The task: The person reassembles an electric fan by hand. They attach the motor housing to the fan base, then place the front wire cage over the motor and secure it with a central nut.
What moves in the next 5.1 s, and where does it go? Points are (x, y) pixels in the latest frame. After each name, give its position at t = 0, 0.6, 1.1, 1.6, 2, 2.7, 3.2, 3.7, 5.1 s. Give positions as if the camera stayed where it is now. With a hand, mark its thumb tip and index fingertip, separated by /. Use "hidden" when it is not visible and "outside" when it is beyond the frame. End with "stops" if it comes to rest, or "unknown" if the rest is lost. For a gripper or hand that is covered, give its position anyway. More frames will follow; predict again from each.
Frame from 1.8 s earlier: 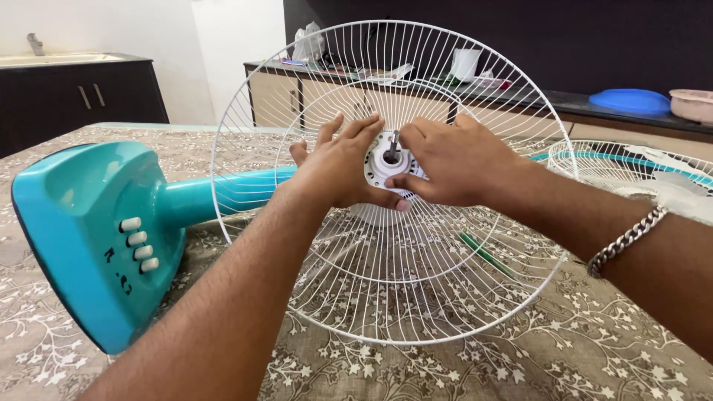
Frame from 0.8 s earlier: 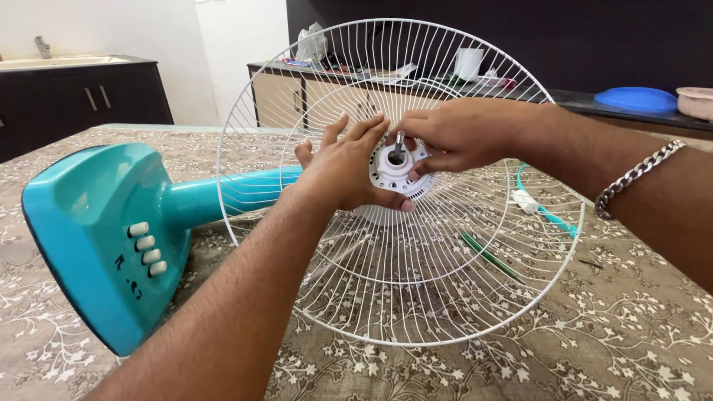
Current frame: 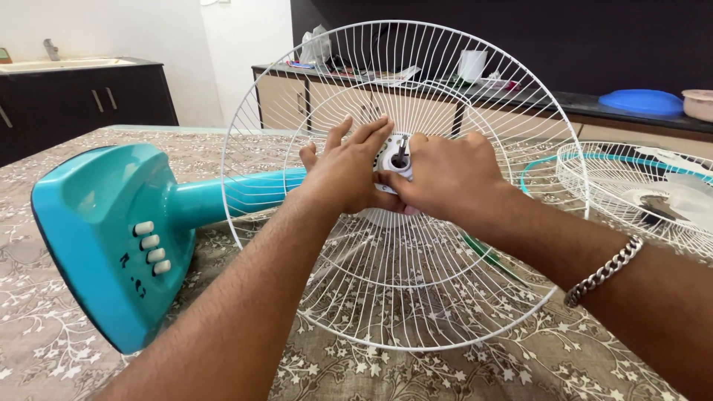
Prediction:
teal fan base and motor: (139, 226) (139, 226) (139, 226) (139, 226) (139, 226) (139, 226) (139, 226) (123, 220) (136, 220)
left hand: (410, 226)/(389, 127) (411, 226)/(388, 126) (412, 225)/(388, 126) (412, 226)/(390, 126) (408, 231)/(392, 128) (402, 235)/(394, 135) (251, 126)/(231, 129) (244, 123)/(246, 132) (422, 181)/(385, 154)
right hand: (383, 182)/(429, 177) (423, 175)/(404, 148) (414, 186)/(412, 145) (411, 194)/(418, 145) (403, 197)/(419, 156) (387, 194)/(418, 174) (555, 139)/(601, 134) (580, 168)/(549, 186) (407, 159)/(400, 147)

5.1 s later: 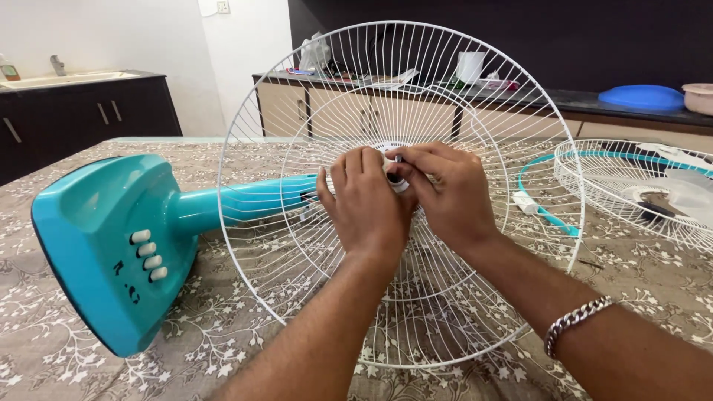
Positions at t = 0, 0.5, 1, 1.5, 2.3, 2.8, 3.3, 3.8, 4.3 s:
white rear wire cage: (400, 192) (400, 192) (400, 192) (400, 192) (393, 192) (387, 167) (392, 181) stops
teal fan base and motor: (137, 234) (137, 234) (137, 234) (137, 234) (140, 222) (134, 222) (145, 223) (151, 218) (151, 218)
front wire cage with teal rim: (648, 194) (648, 194) (648, 194) (648, 194) (648, 194) (648, 194) (648, 194) (648, 194) (637, 205)
left hand: (414, 185)/(378, 160) (419, 191)/(387, 152) (400, 201)/(397, 159) (384, 217)/(402, 154) (238, 154)/(237, 147) (222, 142)/(227, 135) (235, 152)/(239, 146) (289, 141)/(264, 121) (306, 150)/(290, 133)
right hand: (398, 164)/(391, 153) (396, 156)/(391, 145) (392, 162)/(388, 150) (392, 172)/(393, 159) (568, 189)/(531, 205) (559, 145)/(530, 163) (562, 163)/(531, 178) (603, 236)/(651, 196) (638, 263)/(650, 247)

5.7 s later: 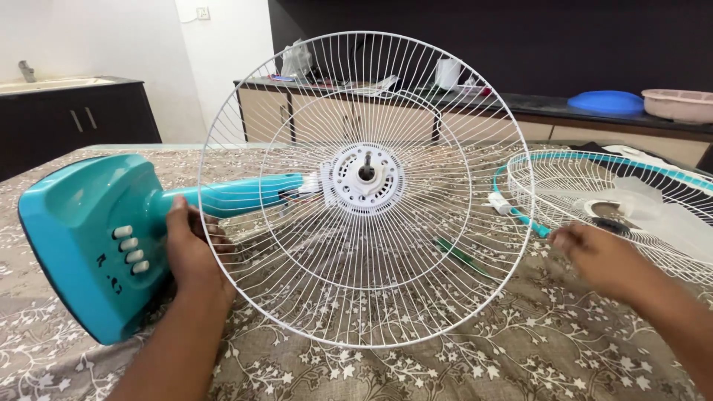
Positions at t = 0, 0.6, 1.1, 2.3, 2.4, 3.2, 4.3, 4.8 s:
small thin metal pin: (551, 237) (540, 146) (387, 166) (381, 203) (379, 204) (525, 231) (520, 255) (520, 255)
translucent fan blade: (646, 212) (646, 212) (646, 212) (646, 212) (646, 212) (646, 212) (646, 212) (609, 151)
left hand: (182, 199)/(199, 217) (211, 192)/(185, 196) (376, 174)/(376, 165) (371, 211)/(378, 204) (373, 211)/(378, 202) (393, 235)/(390, 231) (203, 166)/(192, 161) (204, 165)/(181, 163)
right hand: (562, 242)/(557, 244) (537, 144)/(531, 143) (400, 166)/(397, 164) (387, 209)/(385, 211) (386, 207)/(384, 209) (530, 239)/(530, 237) (607, 180)/(621, 180) unknown

